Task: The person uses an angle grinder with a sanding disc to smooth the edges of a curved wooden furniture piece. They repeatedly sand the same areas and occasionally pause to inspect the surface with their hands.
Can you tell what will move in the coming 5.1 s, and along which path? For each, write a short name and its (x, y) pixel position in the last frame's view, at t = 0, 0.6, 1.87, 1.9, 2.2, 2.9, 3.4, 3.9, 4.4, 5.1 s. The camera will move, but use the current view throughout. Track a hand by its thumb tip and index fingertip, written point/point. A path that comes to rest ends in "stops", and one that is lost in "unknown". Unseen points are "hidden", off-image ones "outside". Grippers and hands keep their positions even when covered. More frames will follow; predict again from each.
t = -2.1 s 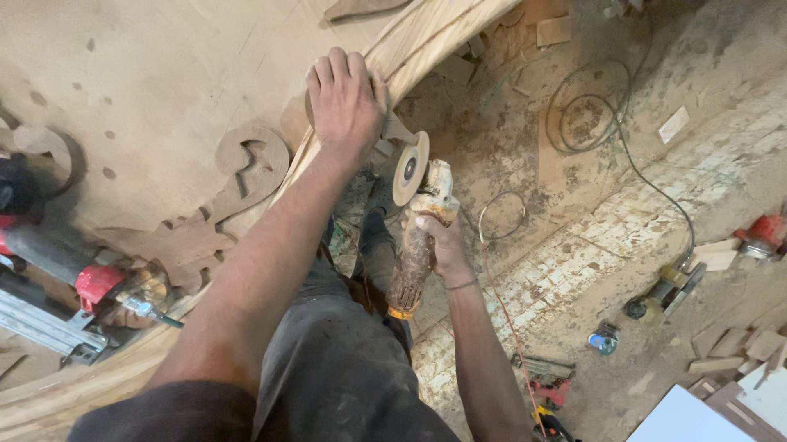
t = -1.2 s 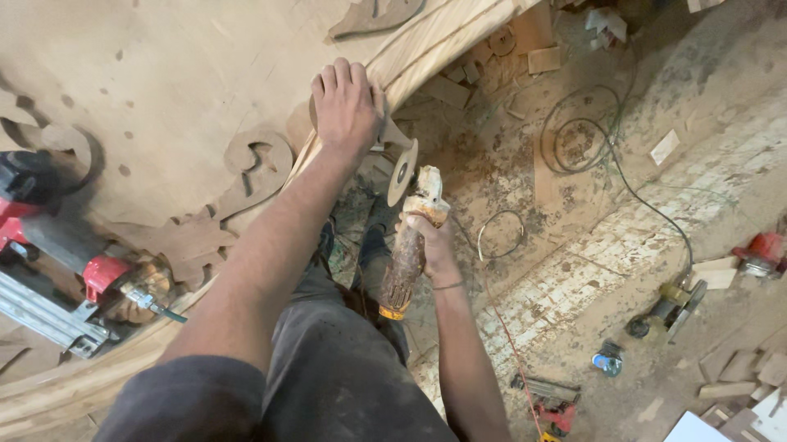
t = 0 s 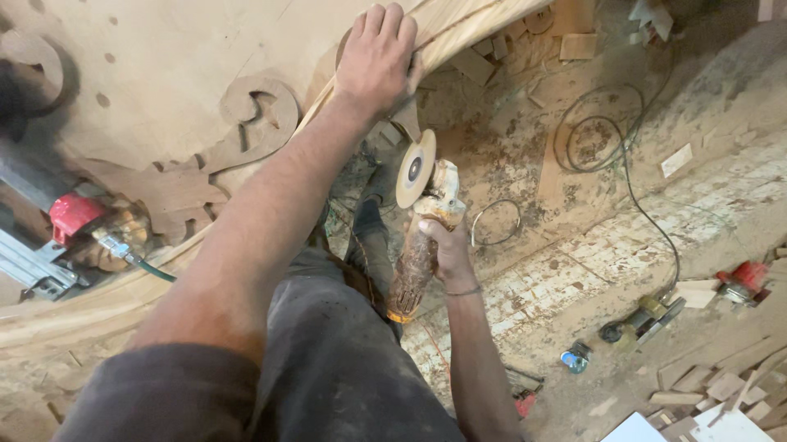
angle grinder with sanding disc: (422, 239) (411, 240) (519, 225) (527, 224) (563, 220) (598, 216) (615, 182) (609, 195) (596, 238) (573, 271)
carved wooden scroll ornament: (400, 108) (402, 109) (389, 60) (389, 70) (332, 16) (329, 17) (334, 23) (333, 18) (324, 24) (324, 24)
left hand: (420, 53)/(408, 26) (416, 54)/(404, 26) (399, 59)/(351, 10) (393, 55)/(351, 5) (360, 28)/outside (352, 56)/outside (350, 56)/outside (344, 54)/outside outside outside
right hand: (424, 224)/(422, 202) (412, 224)/(411, 205) (537, 200)/(530, 189) (546, 199)/(538, 190) (593, 201)/(583, 191) (628, 204)/(620, 190) (643, 168)/(631, 155) (639, 183)/(631, 168) (635, 229)/(628, 215) (616, 265)/(602, 248)

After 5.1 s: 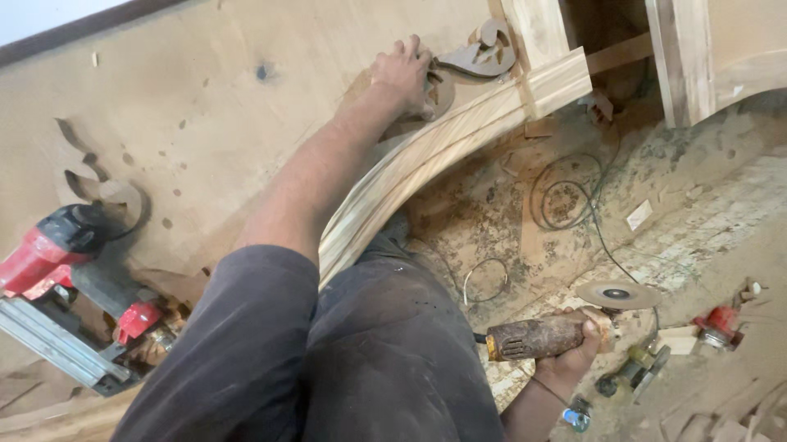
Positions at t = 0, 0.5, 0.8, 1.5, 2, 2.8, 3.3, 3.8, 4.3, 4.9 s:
angle grinder with sanding disc: (557, 334) (547, 335) (538, 336) (504, 306) (469, 285) (454, 272) (447, 272) (465, 280) (457, 285) (448, 285)
carved wooden scroll ornament: (430, 93) (415, 78) (418, 65) (404, 154) (413, 168) (420, 176) stops
left hand: (430, 120)/(427, 54) (422, 108)/(398, 45) (429, 94)/(414, 22) (416, 138)/(396, 103) (405, 141)/(387, 134) (410, 140)/(391, 136) (413, 139)/(393, 133) (429, 142)/(403, 124) (422, 142)/(404, 129) (421, 137)/(399, 125)
right hand: (592, 327)/(579, 312) (581, 327)/(569, 319) (569, 328)/(564, 316) (515, 289)/(520, 272) (470, 267)/(466, 250) (451, 257)/(447, 241) (444, 253)/(441, 239) (464, 263)/(457, 252) (452, 271)/(447, 253) (446, 273)/(442, 254)

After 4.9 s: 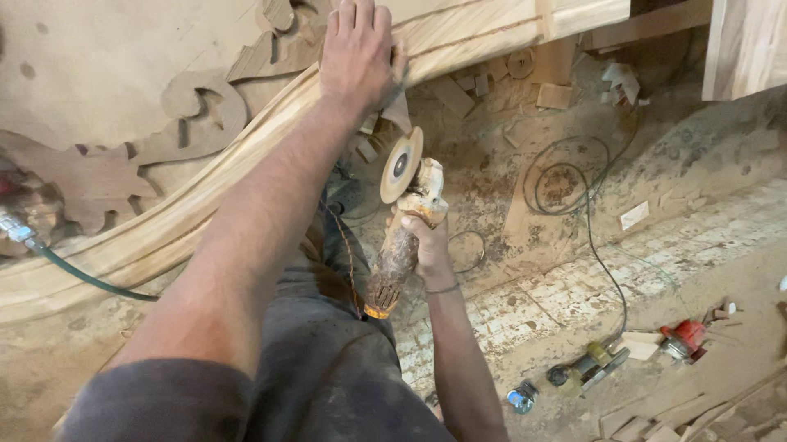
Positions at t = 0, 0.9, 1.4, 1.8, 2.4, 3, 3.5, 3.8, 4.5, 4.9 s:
angle grinder with sanding disc: (405, 236) (398, 233) (456, 237) (507, 244) (511, 265) (510, 249) (510, 250) (511, 249) (518, 235) (524, 240)
carved wooden scroll ornament: (393, 101) (392, 90) (383, 70) (403, 6) outside outside outside outside outside outside
left hand: (402, 43)/(376, 19) (397, 39)/(375, 20) (407, 60)/(354, 15) (429, 21)/outside (421, 20)/outside (396, 17)/outside (404, 2)/outside outside (409, 1)/outside (362, 21)/outside
right hand: (404, 220)/(405, 199) (399, 211)/(399, 198) (472, 213)/(472, 201) (540, 222)/(531, 216) (551, 249)/(543, 242) (549, 228)/(545, 216) (550, 227)/(542, 220) (550, 227)/(543, 218) (558, 212)/(553, 201) (559, 220)/(547, 219)

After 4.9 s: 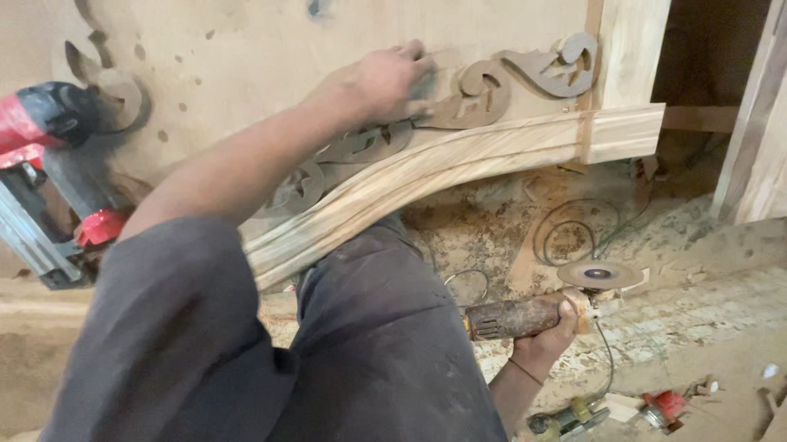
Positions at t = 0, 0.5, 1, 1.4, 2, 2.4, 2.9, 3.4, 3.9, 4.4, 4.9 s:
angle grinder with sanding disc: (534, 314) (535, 304) (533, 305) (532, 306) (537, 301) (540, 294) (537, 300) (535, 298) (536, 291) (536, 293) (533, 299)
left hand: (429, 115)/(430, 72) (382, 130)/(383, 95) (382, 121)/(381, 88) (383, 124)/(386, 89) (306, 181)/(308, 154) (357, 129)/(348, 102) (386, 145)/(386, 89) (380, 135)/(386, 89) (382, 130)/(388, 87) (379, 133)/(382, 91) (378, 136)/(377, 94)
right hand: (567, 304)/(556, 300) (569, 293)/(566, 283) (567, 296)/(563, 286) (565, 295)/(562, 283) (570, 289)/(565, 281) (573, 280)/(567, 270) (568, 287)/(561, 274) (567, 285)/(563, 274) (568, 277)/(567, 267) (568, 278)/(564, 266) (567, 287)/(563, 277)

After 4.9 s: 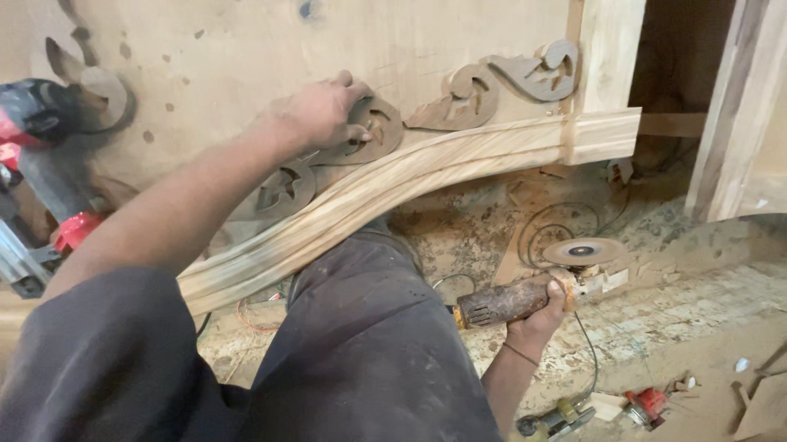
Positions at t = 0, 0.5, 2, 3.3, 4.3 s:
angle grinder with sanding disc: (521, 298) (516, 305) (508, 309) (512, 306) (491, 322)
carved wooden scroll ornament: (461, 103) (480, 100) (459, 105) stops
left hand: (368, 138)/(366, 97) (483, 135)/(474, 69) (456, 108)/(466, 69) (417, 91)/(414, 68) (527, 92)/(528, 67)
right hand: (553, 286)/(549, 276) (548, 291)/(547, 278) (540, 295)/(541, 283) (543, 292)/(544, 282) (522, 311)/(524, 302)

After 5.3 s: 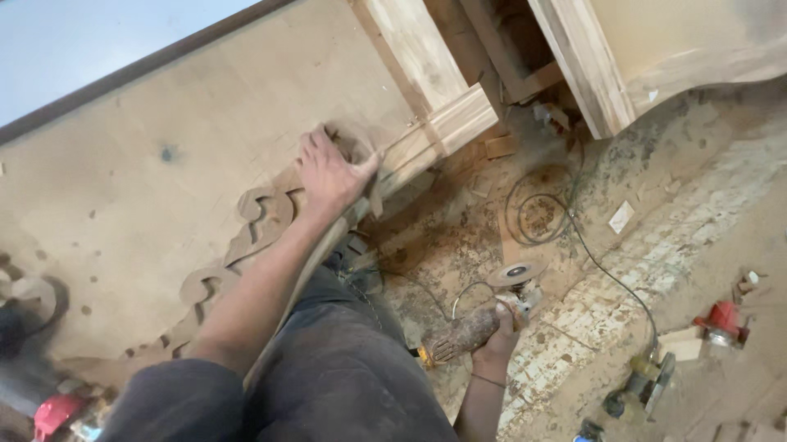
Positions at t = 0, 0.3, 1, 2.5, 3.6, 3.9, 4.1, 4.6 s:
angle grinder with sanding disc: (477, 329) (474, 325) (423, 324) (400, 316) stops
carved wooden scroll ornament: (354, 153) (342, 200) (356, 219) stops
left hand: (382, 154)/(325, 127) (362, 187)/(305, 155) (345, 175)/(335, 173) (347, 177)/(337, 177) (348, 178)/(338, 178) (349, 177)/(338, 175) stops
right hand: (501, 307)/(504, 297) (495, 302)/(496, 291) (425, 303)/(420, 287) (396, 292)/(395, 276) (396, 291)/(395, 277) (394, 292)/(394, 277) (393, 289)/(392, 277) (389, 286)/(390, 273)

